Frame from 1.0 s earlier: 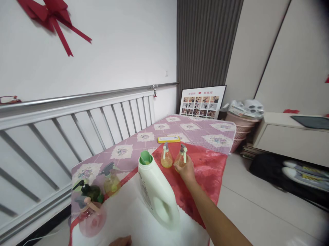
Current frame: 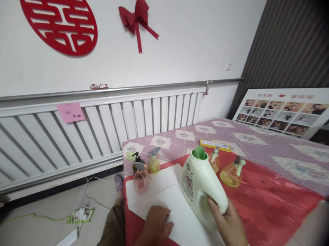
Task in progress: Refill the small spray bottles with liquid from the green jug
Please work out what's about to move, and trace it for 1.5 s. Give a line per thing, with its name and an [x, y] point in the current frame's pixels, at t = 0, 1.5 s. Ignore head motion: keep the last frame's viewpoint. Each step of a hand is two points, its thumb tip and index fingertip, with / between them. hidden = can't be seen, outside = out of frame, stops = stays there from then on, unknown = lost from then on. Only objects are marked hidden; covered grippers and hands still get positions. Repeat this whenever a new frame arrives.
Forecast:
pink translucent bottle: [141, 182] [160, 206]
gray and peach spray head: [140, 167] [162, 190]
left hand: [168, 223]/[170, 215] [163, 213]/[154, 191]
right hand: [211, 199]/[215, 193] [211, 203]/[220, 200]

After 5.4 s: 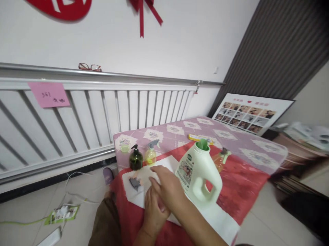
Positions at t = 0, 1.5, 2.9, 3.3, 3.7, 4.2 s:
large pale green jug: [199, 175] [234, 201] hidden [239, 213] [241, 212] [242, 211]
pink translucent bottle: [158, 202] [163, 195] stops
left hand: [165, 200]/[156, 183] [167, 206]/[155, 185] stops
right hand: [152, 178]/[149, 170] [242, 190]/[242, 192] unknown

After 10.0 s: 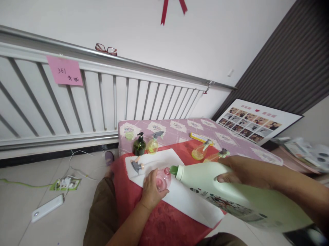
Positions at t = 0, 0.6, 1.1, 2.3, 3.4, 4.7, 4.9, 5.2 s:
large pale green jug: [234, 195] [234, 196] [234, 196] [234, 196] [234, 197] [225, 193] [224, 193] [208, 178]

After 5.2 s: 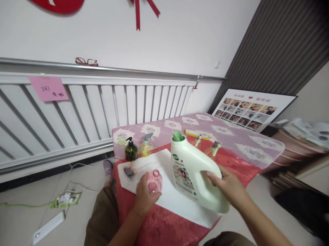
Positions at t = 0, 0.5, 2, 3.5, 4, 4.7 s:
gray and peach spray head: [129, 172] [129, 172] [120, 169] [161, 161] [165, 165] [160, 166]
left hand: [156, 192]/[147, 173] [155, 191]/[145, 172] [123, 172]/[126, 166] [161, 173]/[162, 177] [154, 173]/[171, 172] [154, 191]/[145, 171]
right hand: [205, 171]/[205, 168] [201, 188]/[202, 186] [201, 187]/[202, 183] [200, 187]/[200, 185] [200, 187]/[201, 184] [179, 191]/[178, 186]

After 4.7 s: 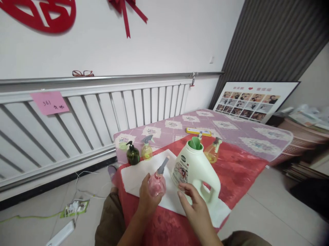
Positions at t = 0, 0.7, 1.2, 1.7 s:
right hand: [181, 192]/[180, 186] [157, 176]/[157, 171] [159, 178]/[157, 173] [155, 177]/[159, 175]

